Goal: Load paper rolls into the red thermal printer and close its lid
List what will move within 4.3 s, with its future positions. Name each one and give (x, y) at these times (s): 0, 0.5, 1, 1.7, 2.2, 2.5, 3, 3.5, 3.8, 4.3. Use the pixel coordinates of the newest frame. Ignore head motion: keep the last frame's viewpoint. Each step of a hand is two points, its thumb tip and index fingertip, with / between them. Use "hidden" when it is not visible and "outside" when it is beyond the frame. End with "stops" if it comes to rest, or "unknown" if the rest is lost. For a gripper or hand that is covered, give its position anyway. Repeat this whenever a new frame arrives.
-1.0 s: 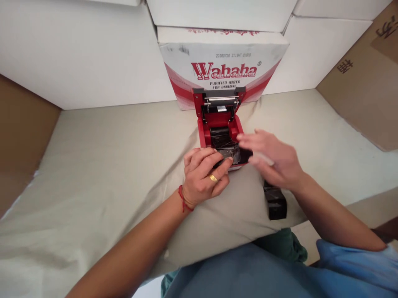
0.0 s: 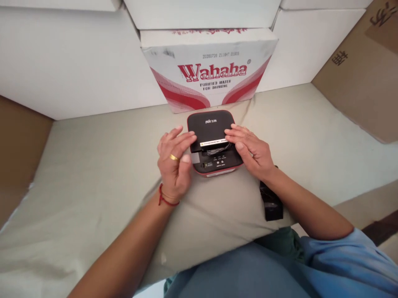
red thermal printer with black lid: (213, 142) (215, 140) (214, 141) (214, 136) stops
black paper roll: (212, 143) (212, 143) (212, 143) (212, 143) (212, 140) (231, 156) (226, 207) stops
black paper roll: (272, 200) (272, 200) (272, 200) (272, 200) (272, 200) (272, 200) (272, 200) (267, 192) (255, 198) (218, 150)
left hand: (188, 157)/(198, 139) (194, 151)/(198, 143) (197, 157)/(180, 119) (198, 157)/(186, 125) (199, 157)/(189, 124) (199, 154)/(189, 124) (198, 157)/(189, 124) stops
right hand: (237, 144)/(220, 140) (238, 155)/(222, 138) (237, 174)/(227, 170) (220, 128)/(220, 138) (217, 139)/(214, 137) (231, 151)/(223, 147) (249, 178)/(242, 177) (266, 174)/(260, 171) (264, 185)/(256, 184) (213, 132)/(211, 133)

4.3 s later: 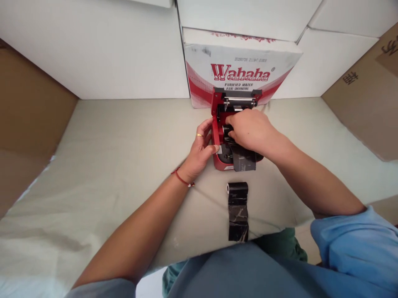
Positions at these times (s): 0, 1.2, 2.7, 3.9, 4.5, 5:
black paper roll: (239, 146) (234, 137) (234, 137) (234, 137) (234, 137) (231, 137)
left hand: (219, 151)/(213, 119) (220, 158)/(216, 134) (211, 148)/(220, 137) (216, 146)/(210, 118) (214, 145)/(208, 129) (217, 146)/(210, 128)
right hand: (233, 130)/(229, 130) (243, 172)/(234, 154) (258, 146)/(242, 138) (247, 171)/(237, 165) (262, 128)/(246, 133) (229, 130)/(231, 130)

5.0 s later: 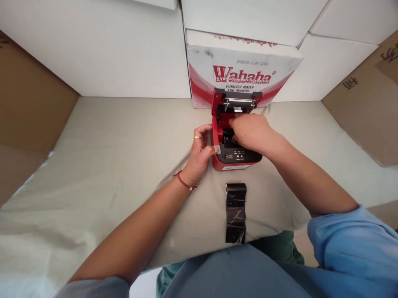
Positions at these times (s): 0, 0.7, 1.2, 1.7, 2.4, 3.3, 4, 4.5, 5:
black paper roll: (236, 203) (236, 203) (236, 203) (237, 206) (233, 132) (233, 137) stops
black paper roll: (231, 137) (251, 141) (275, 187) (285, 188) stops
left hand: (217, 146)/(211, 128) (218, 145)/(213, 128) (218, 146)/(211, 128) (219, 146)/(212, 128) (221, 145)/(213, 128) (217, 144)/(213, 128) (234, 166)/(253, 159) (233, 163)/(250, 158) (213, 145)/(228, 135)
right hand: (229, 131)/(231, 131) (258, 142)/(254, 131) (269, 169)/(268, 164) (240, 200)/(231, 193) (237, 131)/(234, 129) (246, 169)/(234, 158) (277, 102)/(273, 77) (258, 126)/(244, 127) (252, 142)/(239, 138)

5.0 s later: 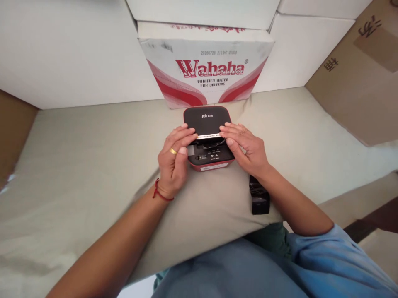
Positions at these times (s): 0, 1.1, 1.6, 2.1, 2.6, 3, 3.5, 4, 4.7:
red thermal printer with black lid: (209, 137) (212, 136) (212, 129) (213, 127) (210, 126) (209, 126) (210, 125) (209, 126) (209, 128)
black paper roll: (208, 136) (208, 136) (213, 135) (213, 133) (218, 189) (217, 195) stops
black paper roll: (259, 195) (259, 195) (259, 195) (259, 195) (259, 195) (255, 181) (246, 181) (210, 137) (213, 136)
left hand: (182, 148)/(199, 135) (194, 144)/(177, 115) (196, 147)/(187, 122) (197, 147)/(190, 121) (194, 145)/(188, 121) (195, 145)/(187, 121) (196, 146)/(189, 121) stops
right hand: (227, 139)/(215, 137) (225, 167)/(215, 168) (216, 127)/(214, 131) (212, 135)/(210, 130) (216, 186)/(214, 178) (264, 159)/(262, 155) (257, 174)/(248, 161) (214, 129)/(214, 127) (214, 128)/(211, 123)

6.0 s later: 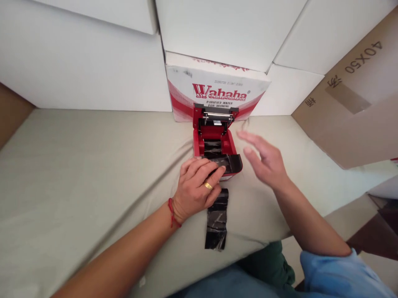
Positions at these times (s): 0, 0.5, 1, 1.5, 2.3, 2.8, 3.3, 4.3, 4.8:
red thermal printer with black lid: (216, 142) (218, 149) (215, 150) (218, 153) (215, 145) stops
black paper roll: (217, 211) (217, 211) (217, 211) (217, 211) (217, 211) (217, 211) (217, 211) (223, 217) (213, 147)
black paper roll: (213, 149) (213, 149) (213, 149) (213, 149) (213, 149) (211, 152) (225, 161) (274, 193) (274, 193)
left hand: (214, 178)/(230, 168) (215, 180)/(232, 170) (186, 150)/(202, 149) (200, 161)/(195, 139) (198, 163)/(189, 133) (199, 164)/(192, 134) stops
right hand: (241, 148)/(231, 134) (229, 126)/(218, 129) (226, 155)/(215, 152) (227, 179)/(217, 173) (228, 142)/(224, 151) (217, 146)/(213, 147) unknown

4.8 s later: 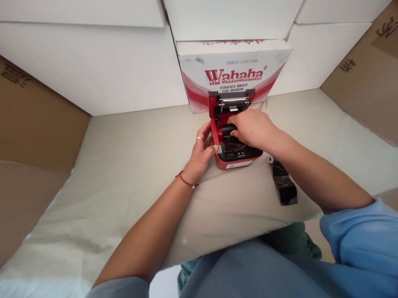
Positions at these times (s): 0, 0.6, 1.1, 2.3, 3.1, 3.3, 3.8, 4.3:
left hand: (219, 149)/(212, 122) (218, 148)/(212, 122) (219, 148)/(212, 122) (233, 162)/(251, 155) (206, 145)/(223, 138) (215, 146)/(223, 140) (209, 138)/(209, 130) (219, 155)/(211, 131)
right hand: (234, 130)/(230, 128) (233, 133)/(229, 132) (232, 146)/(228, 144) (245, 81)/(235, 85) (253, 136)/(235, 136) (255, 133)/(237, 136) (254, 168)/(242, 160) (262, 167)/(250, 161)

